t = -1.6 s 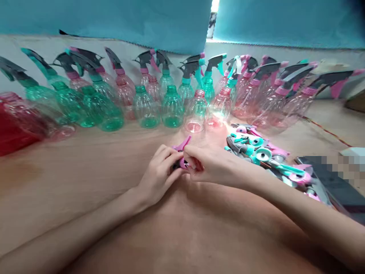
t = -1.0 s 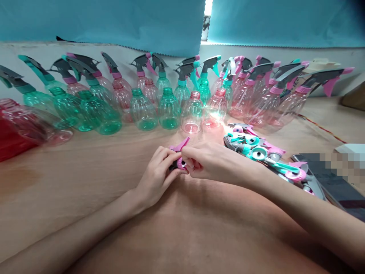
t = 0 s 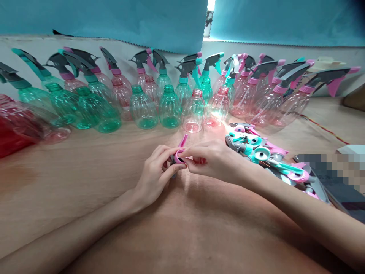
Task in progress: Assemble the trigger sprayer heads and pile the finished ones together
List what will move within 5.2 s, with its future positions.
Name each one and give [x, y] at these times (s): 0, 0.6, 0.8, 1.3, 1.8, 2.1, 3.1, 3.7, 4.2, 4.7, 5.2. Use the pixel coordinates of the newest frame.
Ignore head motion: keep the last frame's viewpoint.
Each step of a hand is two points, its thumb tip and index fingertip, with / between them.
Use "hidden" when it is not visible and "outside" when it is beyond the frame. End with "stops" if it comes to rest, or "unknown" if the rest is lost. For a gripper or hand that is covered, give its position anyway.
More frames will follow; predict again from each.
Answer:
pink and grey trigger sprayer head: [178, 155] [177, 155] [178, 155] [180, 156] [180, 158] [182, 159] [184, 162] [182, 160] [186, 160] [247, 137] [260, 146]
white ring washer: hidden [188, 132] [186, 141] [182, 157] [182, 160] [184, 161] [187, 166] [187, 164] [188, 163] hidden hidden
left hand: [182, 162]/[185, 154] [183, 163]/[181, 154] [185, 165]/[182, 155] [187, 168]/[183, 155] [187, 168]/[184, 155] [187, 169]/[186, 157] [190, 174]/[190, 164] [189, 171]/[186, 159] [191, 170]/[191, 158] [254, 147]/[254, 140] [269, 150]/[268, 143]
right hand: [189, 159]/[185, 164] [195, 137]/[191, 140] [190, 142]/[189, 149] [190, 147]/[191, 147] [193, 159]/[189, 160] [193, 162]/[186, 161] [198, 165]/[192, 171] [188, 162]/[189, 164] [211, 161]/[203, 160] [281, 154]/[261, 143] [323, 134]/[312, 123]

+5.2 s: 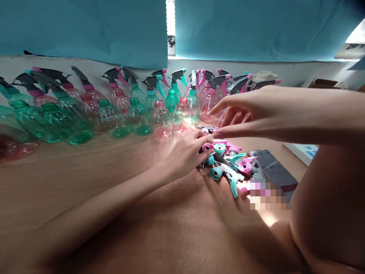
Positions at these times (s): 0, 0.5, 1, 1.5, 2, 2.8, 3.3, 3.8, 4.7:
teal and grey trigger sprayer head: hidden hidden hidden hidden hidden [183, 164] [160, 164] [158, 183] [150, 185]
teal and grey trigger sprayer head: hidden hidden hidden [181, 180] [181, 180] [181, 180] [174, 183] [177, 182] [173, 188]
white ring washer: hidden hidden hidden hidden hidden hidden [163, 164] [159, 184] [156, 179]
left hand: [213, 151]/[214, 145] [231, 151]/[224, 142] [220, 170]/[214, 151] [195, 173]/[198, 150] [196, 158]/[194, 148] [187, 181]/[187, 165] [165, 173]/[164, 164] [156, 191]/[158, 180] [156, 191]/[156, 172]
right hand: [218, 137]/[221, 128] [211, 126]/[220, 119] [202, 143]/[200, 141] [209, 147]/[213, 152] [206, 144]/[205, 143] [195, 157]/[194, 155] [183, 191]/[181, 179] [191, 178]/[190, 173] [156, 186]/[162, 188]

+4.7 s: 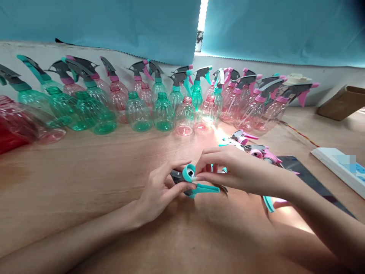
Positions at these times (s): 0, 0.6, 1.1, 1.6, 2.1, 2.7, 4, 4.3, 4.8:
teal and grey trigger sprayer head: [187, 178] [187, 180] [187, 180] [187, 180] [186, 181] [185, 186] [186, 187] [183, 182] [182, 180]
white ring washer: [190, 173] hidden hidden hidden hidden [194, 179] [194, 179] [217, 207] [219, 212]
left hand: [191, 185]/[189, 166] [190, 185]/[193, 167] [191, 185]/[192, 169] [189, 184]/[191, 173] [193, 187]/[193, 172] [197, 192]/[193, 175] [197, 195]/[193, 175] [193, 187]/[188, 170] [191, 184]/[187, 167]
right hand: [199, 180]/[201, 182] [193, 183]/[202, 171] [195, 183]/[203, 170] [199, 182]/[202, 178] [197, 183]/[205, 180] [200, 184]/[199, 183] [201, 179]/[201, 181] [205, 175]/[205, 176] [227, 216]/[216, 209]

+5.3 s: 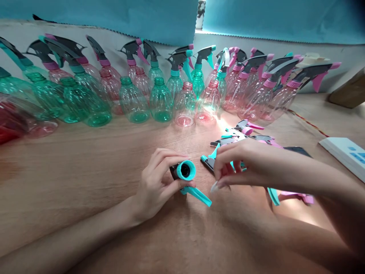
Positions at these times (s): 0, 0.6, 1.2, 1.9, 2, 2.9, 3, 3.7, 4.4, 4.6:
teal and grey trigger sprayer head: [184, 176] [186, 182] [185, 182] [185, 182] [185, 182] [184, 181] [184, 181] [187, 183] [123, 158] [117, 159]
white ring washer: [215, 186] [191, 172] [190, 173] [190, 175] [190, 175] hidden hidden hidden hidden hidden
left hand: [194, 182]/[188, 165] [198, 189]/[194, 169] [196, 188]/[193, 170] [198, 189]/[195, 170] [198, 188]/[194, 170] [197, 185]/[194, 169] [197, 185]/[194, 170] [198, 187]/[194, 171] [134, 152]/[132, 147] [142, 153]/[141, 140]
right hand: [217, 191]/[225, 188] [200, 171]/[201, 171] [201, 176]/[197, 177] [203, 172]/[201, 173] [201, 172]/[202, 173] [193, 178]/[189, 179] [194, 177]/[189, 177] [199, 181]/[196, 176] [223, 160]/[217, 157] [226, 154]/[221, 150]

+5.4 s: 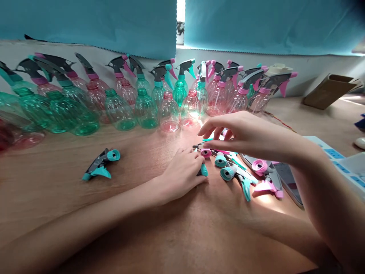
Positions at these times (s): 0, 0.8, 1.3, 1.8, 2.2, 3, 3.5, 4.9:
teal and grey trigger sprayer head: [201, 169] [161, 166] [158, 165] [162, 168] [164, 171] [166, 176] [166, 176] [162, 169]
white ring washer: hidden [166, 171] [164, 168] [167, 172] [168, 176] [171, 179] [172, 180] [163, 170]
left hand: [209, 179]/[203, 169] [167, 175]/[170, 164] [162, 173]/[168, 161] [167, 177]/[171, 168] [166, 178]/[171, 172] [170, 186]/[173, 186] [170, 186]/[173, 185] [170, 182]/[174, 169]
right hand: [206, 145]/[204, 144] [171, 170]/[172, 169] [167, 177]/[161, 172] [168, 179]/[168, 173] [170, 182]/[167, 176] [173, 188]/[176, 186] [174, 186]/[172, 180] [169, 168]/[167, 171]

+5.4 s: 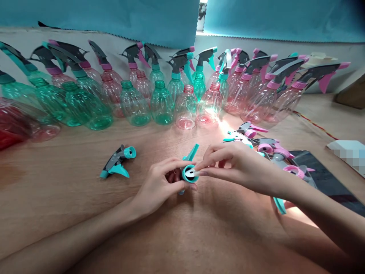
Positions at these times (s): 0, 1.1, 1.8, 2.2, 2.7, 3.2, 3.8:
teal and grey trigger sprayer head: [189, 171] [189, 173] [188, 173] [189, 174] [188, 172] [189, 174] [183, 167]
left hand: [193, 186]/[197, 169] [195, 188]/[198, 170] [196, 187]/[198, 173] [197, 189]/[199, 175] [198, 186]/[197, 172] [194, 187]/[197, 176] [188, 178]/[191, 161]
right hand: [201, 177]/[195, 179] [199, 177]/[195, 174] [196, 181]/[191, 178] [200, 181]/[192, 180] [196, 175]/[193, 175] [195, 181]/[192, 179] [202, 171]/[198, 169]

